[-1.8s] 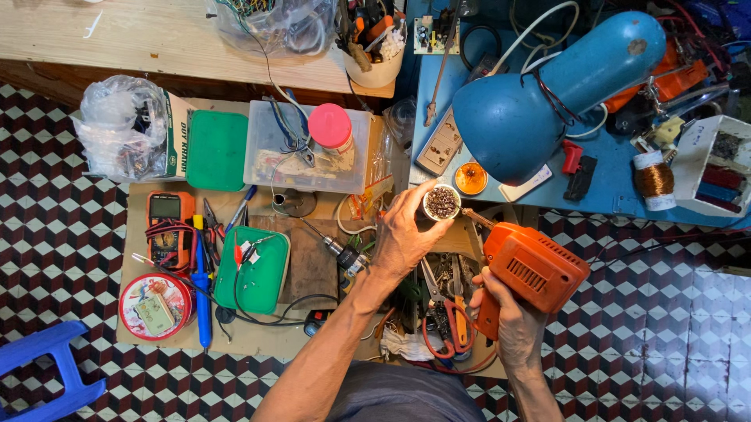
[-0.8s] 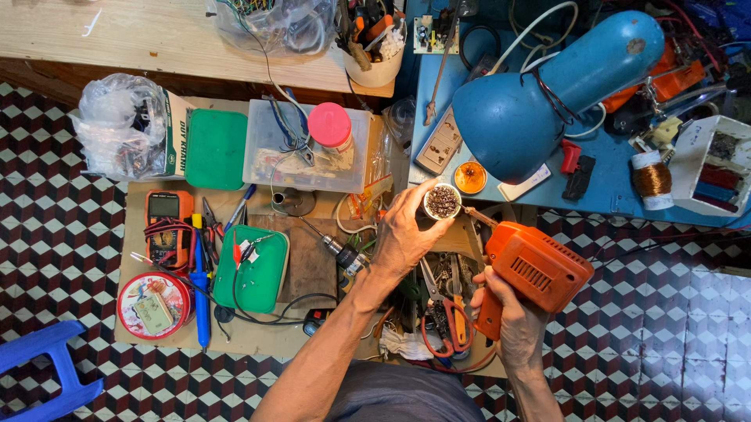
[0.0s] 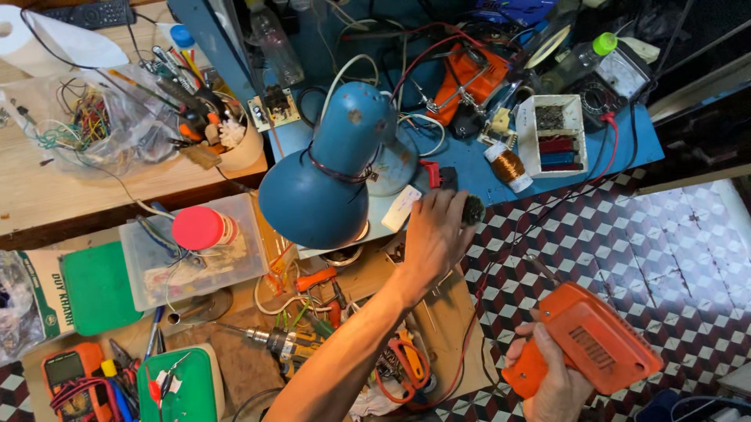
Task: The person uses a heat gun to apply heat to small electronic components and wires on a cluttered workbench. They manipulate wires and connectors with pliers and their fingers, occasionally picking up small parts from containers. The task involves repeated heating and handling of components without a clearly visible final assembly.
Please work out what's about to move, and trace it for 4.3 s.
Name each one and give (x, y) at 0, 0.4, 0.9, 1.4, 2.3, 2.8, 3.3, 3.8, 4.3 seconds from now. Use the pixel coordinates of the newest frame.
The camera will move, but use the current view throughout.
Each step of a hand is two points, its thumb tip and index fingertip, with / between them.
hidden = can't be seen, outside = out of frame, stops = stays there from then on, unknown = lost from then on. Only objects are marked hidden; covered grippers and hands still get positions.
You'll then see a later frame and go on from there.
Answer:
orange soldering gun: (587, 340) (592, 327) (510, 319) (451, 372) (446, 365) (442, 377) (442, 348) (411, 301) (434, 322)
small round tin of metal shavings: (471, 211) (484, 181) (470, 189) stops
test leads with red and black alligator clips: (161, 387) (161, 387) (161, 387) (161, 387) (157, 392) (150, 372) (223, 307) (262, 277) (282, 281)
left hand: (476, 225)/(467, 191) (488, 198)/(473, 164) (324, 357)/(324, 349) (281, 325)/(282, 316) (156, 411)/(132, 394) (161, 381)/(164, 357) (238, 301)/(248, 296) (280, 271)/(288, 270) (297, 276)/(297, 267)
right hand: (540, 326)/(542, 311) (543, 316)/(547, 302) (468, 321)/(466, 309) (408, 380)/(405, 373) (399, 379)/(395, 379) (403, 386)/(399, 377) (404, 362)/(398, 356) (382, 325)/(377, 324) (400, 341)/(395, 339)

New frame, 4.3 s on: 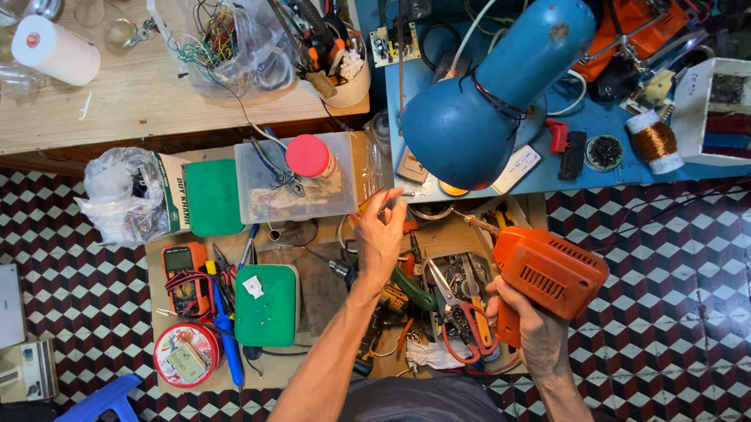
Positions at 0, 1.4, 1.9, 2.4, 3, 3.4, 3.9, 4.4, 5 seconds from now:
orange soldering gun: (544, 275) (570, 294) (562, 299) (536, 273) (481, 254) (470, 257) (474, 236) stops
test leads with red and black alligator clips: (383, 209) (405, 203) (410, 193) (378, 210) (386, 199) (380, 202) (385, 210) stops
left hand: (401, 206)/(400, 198) (411, 207)/(422, 187) (421, 197)/(422, 185) (386, 204)/(378, 200) (390, 199)/(390, 197) (384, 196)/(388, 199) (385, 200)/(388, 204) stops
right hand: (503, 286)/(495, 283) (527, 302)/(524, 290) (520, 307)/(511, 306) (497, 286)/(492, 282) (441, 267)/(443, 263) (430, 268)/(436, 260) (439, 251)/(442, 248) stops

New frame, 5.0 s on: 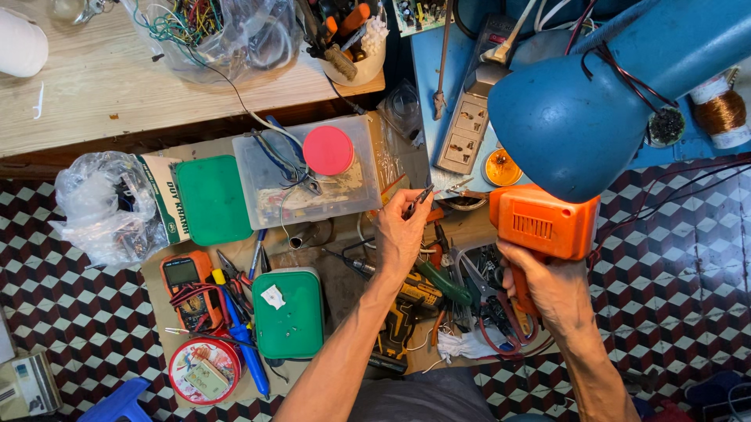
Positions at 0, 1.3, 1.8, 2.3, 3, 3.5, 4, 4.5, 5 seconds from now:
test leads with red and black alligator clips: (418, 200) (417, 194) (418, 194) (411, 185) (424, 191) stops
right hand: (504, 248)/(505, 246) (508, 236)/(506, 241) (509, 234)/(507, 241) (513, 227)/(504, 236) (514, 227)/(506, 235) (513, 227)/(504, 235) (511, 229)/(503, 237) (513, 232)/(504, 236) (517, 236)/(508, 235)

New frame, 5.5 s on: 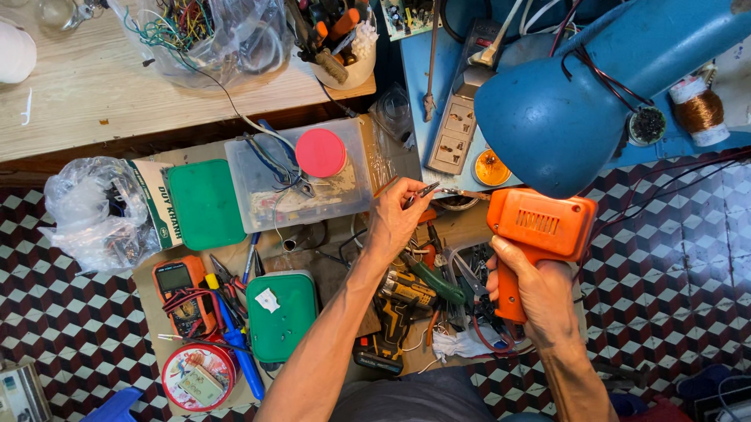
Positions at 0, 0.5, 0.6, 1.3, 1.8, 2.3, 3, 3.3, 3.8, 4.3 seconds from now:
orange soldering gun: (536, 232) (539, 233) (537, 232) (541, 231) (541, 232) (546, 231) (561, 247) (569, 271) (572, 312) (523, 289)
right hand: (500, 244)/(495, 242) (497, 246)/(493, 244) (496, 246)/(493, 244) (497, 247)/(493, 244) (498, 247)/(494, 245) (502, 248)/(497, 244) (511, 260)/(502, 266) (519, 278)/(511, 284) (538, 323)/(559, 303) (517, 313)/(544, 295)

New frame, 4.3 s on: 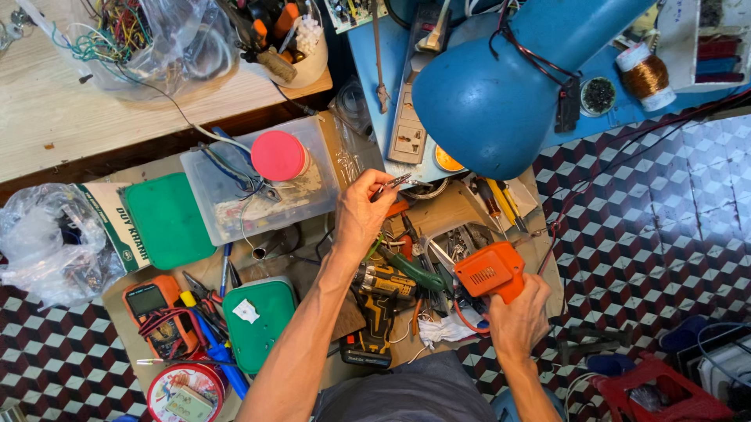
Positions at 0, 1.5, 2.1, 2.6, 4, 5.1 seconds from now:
orange soldering gun: (492, 273) (513, 268) stops
test leads with red and black alligator clips: (390, 185) (377, 183) (398, 234) (396, 223) (399, 220) (402, 238)
left hand: (396, 187)/(392, 183) (395, 184)/(391, 187) (414, 222)/(409, 215) (407, 225)/(404, 228) (415, 227)/(414, 236) (415, 238)/(411, 231)
right hand: (500, 296)/(524, 275) (487, 283)/(505, 266) (461, 215)/(444, 216) (473, 215)/(466, 202) (446, 217)/(442, 208) (437, 213)/(430, 224)

